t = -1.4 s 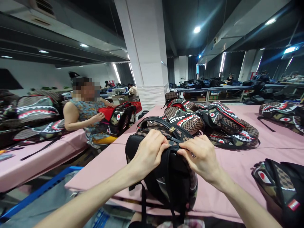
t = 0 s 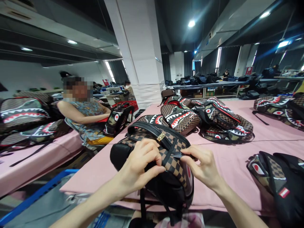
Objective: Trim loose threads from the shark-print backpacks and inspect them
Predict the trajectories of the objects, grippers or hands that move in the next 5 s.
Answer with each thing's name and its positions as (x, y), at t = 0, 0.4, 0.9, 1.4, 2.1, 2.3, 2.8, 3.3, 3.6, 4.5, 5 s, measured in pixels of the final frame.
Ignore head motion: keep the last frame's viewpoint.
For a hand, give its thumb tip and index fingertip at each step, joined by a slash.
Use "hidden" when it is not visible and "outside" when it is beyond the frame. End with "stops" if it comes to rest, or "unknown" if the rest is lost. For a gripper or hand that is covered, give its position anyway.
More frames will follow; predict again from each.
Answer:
checkered shark-print backpack: (157, 163) (152, 169) (146, 173) (140, 177) (135, 182) (130, 185) (141, 183) (128, 190) (115, 198) (128, 179) (129, 174)
small black thread snips: (178, 155) (177, 160) (180, 161) (179, 180) (186, 165) (187, 159) (177, 158) (182, 167) (169, 144) (144, 127) (151, 122)
left hand: (163, 163)/(158, 168) (161, 170)/(156, 175) (161, 182)/(155, 186) (157, 200)/(153, 207) (153, 214)/(151, 223) (139, 216)/(145, 203) (135, 158)/(134, 146) (138, 177)/(141, 163) (133, 180)/(134, 164) (145, 163)/(136, 152) (117, 129)/(127, 132)
right hand: (182, 156)/(180, 156) (182, 161)/(180, 161) (186, 164)/(184, 164) (186, 183)/(182, 183) (190, 167)/(188, 165) (193, 162)/(190, 161) (169, 156)/(172, 154) (181, 160)/(179, 165) (165, 142)/(166, 141) (141, 138)/(137, 135) (146, 130)/(148, 134)

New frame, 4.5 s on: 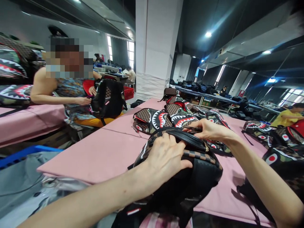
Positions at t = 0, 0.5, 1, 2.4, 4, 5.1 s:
checkered shark-print backpack: (177, 175) (177, 170) (179, 173) (185, 174) (182, 187) (162, 209)
small black thread snips: (192, 129) (193, 125) (192, 122) (204, 129) (220, 161) (183, 181)
left hand: (189, 162)/(178, 150) (170, 125)/(173, 129) (176, 132)/(177, 132) (206, 172)/(196, 173) unknown
right hand: (191, 139)/(182, 135) (188, 131)/(187, 135) (185, 130)/(188, 130) (196, 137)/(202, 138) (207, 171)/(198, 156) (176, 180)/(180, 184)

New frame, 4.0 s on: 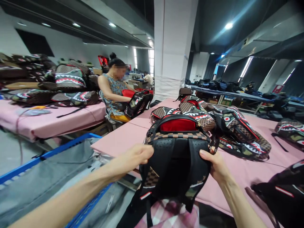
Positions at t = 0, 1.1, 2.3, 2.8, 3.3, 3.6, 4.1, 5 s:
checkered shark-print backpack: (177, 161) (166, 186) (166, 187) (164, 188) (165, 187) (169, 182) (171, 175) (173, 174)
small black thread snips: (214, 146) (186, 168) (179, 201) (192, 178) (204, 165) (204, 161) (206, 160) (210, 159)
right hand: (199, 151)/(195, 141) (179, 165)/(184, 170) (174, 199)/(176, 212) (184, 178)/(182, 183) (197, 163)/(194, 165) (199, 159)/(197, 159) (199, 163)/(197, 162) (205, 157)/(205, 161)

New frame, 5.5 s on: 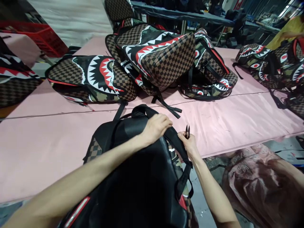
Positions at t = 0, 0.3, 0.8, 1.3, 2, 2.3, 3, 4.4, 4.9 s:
checkered shark-print backpack: (135, 174) (136, 174) (139, 174) (139, 177) (134, 185) (135, 186) (136, 185) (127, 175) (125, 167)
small black thread snips: (187, 132) (188, 132) (186, 135) (190, 131) (186, 134) (185, 136) (182, 140) (173, 140) (128, 108)
left hand: (170, 122)/(170, 121) (176, 133)/(177, 130) (176, 129)/(175, 132) (177, 127)/(175, 135) (167, 147)/(170, 144) (172, 148)/(172, 147) (167, 146)/(168, 145) (78, 123)/(84, 116) (121, 113)/(117, 117)
right hand: (178, 133)/(178, 136) (180, 133)/(179, 136) (185, 137)/(185, 135) (187, 134)/(187, 132) (176, 139)/(179, 141) unknown

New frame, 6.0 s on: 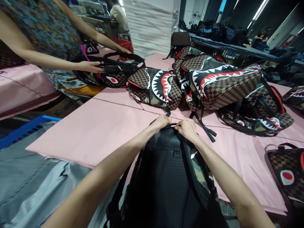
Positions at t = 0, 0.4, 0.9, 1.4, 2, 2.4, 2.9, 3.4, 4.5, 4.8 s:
checkered shark-print backpack: (171, 177) (170, 179) (164, 179) (157, 194) outside outside outside (167, 214) outside (168, 227)
small black thread snips: (174, 125) (182, 121) (165, 115) (168, 115) (149, 192) (144, 211) (159, 216) outside outside outside
left hand: (171, 119)/(171, 123) (156, 122)/(159, 119) (149, 132)/(153, 132) (121, 166)/(129, 164) (126, 176)/(135, 169) (117, 196)/(132, 201) outside (122, 202)/(122, 205) outside/(123, 227) outside
right hand: (176, 127)/(177, 127) (177, 124)/(178, 123) (157, 123)/(161, 125) (160, 118)/(164, 121) (135, 197)/(135, 201) (120, 222)/(132, 223) (140, 199)/(146, 208) outside outside outside

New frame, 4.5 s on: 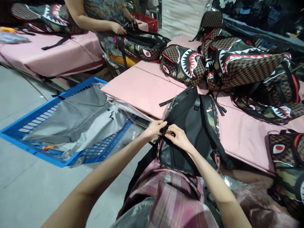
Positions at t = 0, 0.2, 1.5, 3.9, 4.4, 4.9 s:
checkered shark-print backpack: (189, 132) (190, 132) (189, 132) (187, 132) (184, 129) (194, 136)
small black thread snips: (170, 133) (169, 132) (168, 138) (221, 166) (224, 211) (238, 199)
left hand: (169, 124)/(166, 126) (162, 131)/(157, 128) (164, 135)/(161, 138) (159, 144)/(155, 140) unknown
right hand: (165, 135)/(167, 137) (167, 132)/(167, 136) (165, 139)/(163, 138) (225, 160)/(216, 163) (218, 207)/(221, 212) (236, 184)/(236, 184)

